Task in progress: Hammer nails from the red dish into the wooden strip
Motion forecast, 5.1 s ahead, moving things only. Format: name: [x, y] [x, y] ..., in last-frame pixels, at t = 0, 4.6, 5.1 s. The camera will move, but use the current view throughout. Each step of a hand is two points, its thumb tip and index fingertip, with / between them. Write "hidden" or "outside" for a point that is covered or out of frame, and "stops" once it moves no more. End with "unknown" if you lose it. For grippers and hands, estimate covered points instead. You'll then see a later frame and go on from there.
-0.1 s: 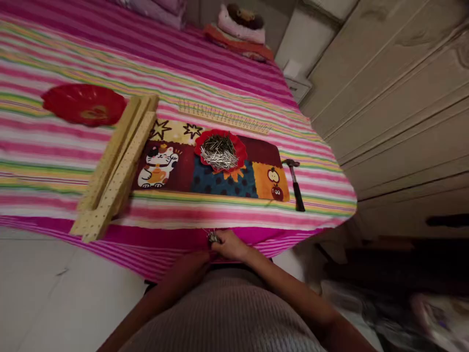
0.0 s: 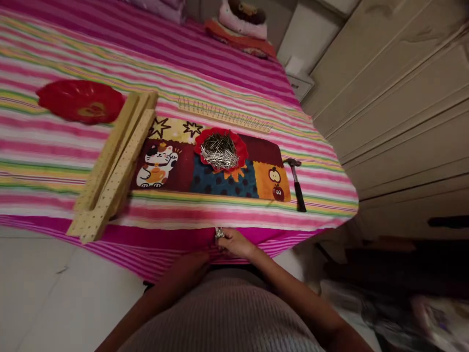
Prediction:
right hand: [212, 237]/[215, 243] [241, 114]/[242, 113] [259, 99]/[260, 102]

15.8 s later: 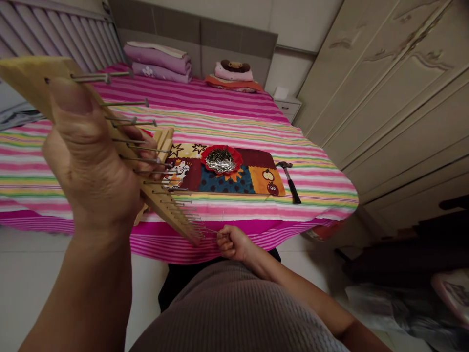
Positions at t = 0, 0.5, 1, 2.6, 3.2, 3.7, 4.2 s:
right hand: [213, 228]/[214, 239] [203, 229]/[207, 236] [209, 235]/[212, 241] [207, 240]/[212, 250] [209, 232]/[213, 240] [210, 225]/[215, 237] [208, 232]/[210, 240]

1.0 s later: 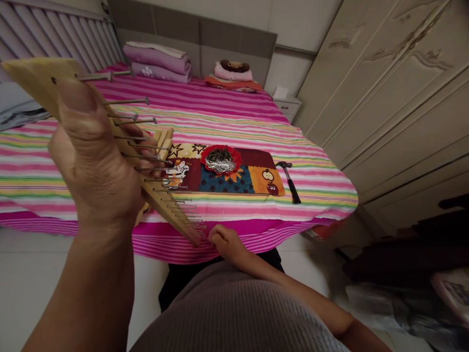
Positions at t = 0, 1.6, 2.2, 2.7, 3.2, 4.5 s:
right hand: [207, 233]/[210, 239] [205, 238]/[210, 248] [208, 231]/[212, 238] [208, 224]/[214, 235] [206, 230]/[209, 238] [207, 235]/[209, 240]

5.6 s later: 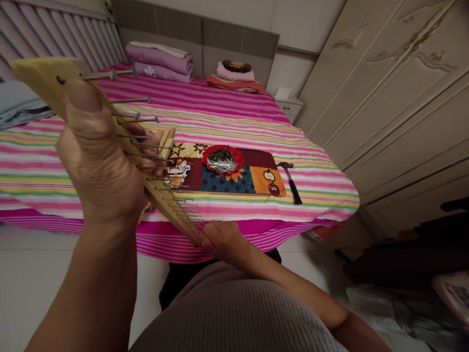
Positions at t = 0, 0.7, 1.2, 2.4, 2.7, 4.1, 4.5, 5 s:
left hand: [72, 88]/[133, 125] [74, 87]/[132, 123] [74, 89]/[134, 125] [70, 83]/[134, 130] stops
right hand: [202, 235]/[209, 245] [209, 227]/[209, 234] [208, 223]/[211, 230] [208, 220]/[213, 226] [214, 220]/[214, 229] [197, 234]/[208, 243] [211, 225]/[211, 233] [199, 230]/[200, 237]

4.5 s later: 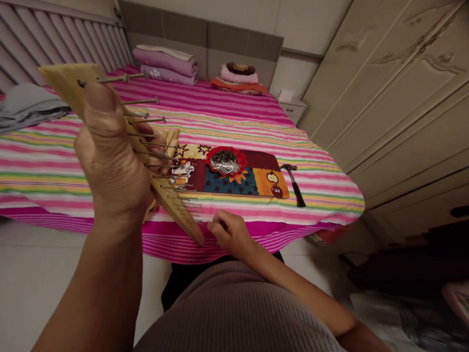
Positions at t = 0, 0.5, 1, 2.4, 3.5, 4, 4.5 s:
wooden strip studded with nails: [146, 166] [146, 165] [146, 166] [146, 163] [147, 166] [153, 171] [159, 175]
left hand: [90, 82]/[146, 126] [89, 83]/[145, 126] [89, 86]/[145, 127] [87, 87]/[145, 127] [97, 73]/[141, 119] unknown
right hand: [213, 224]/[213, 232] [201, 228]/[202, 235] [204, 224]/[203, 231] [201, 221]/[205, 228] [206, 209]/[206, 221] [204, 215]/[203, 218] [220, 216]/[219, 222]

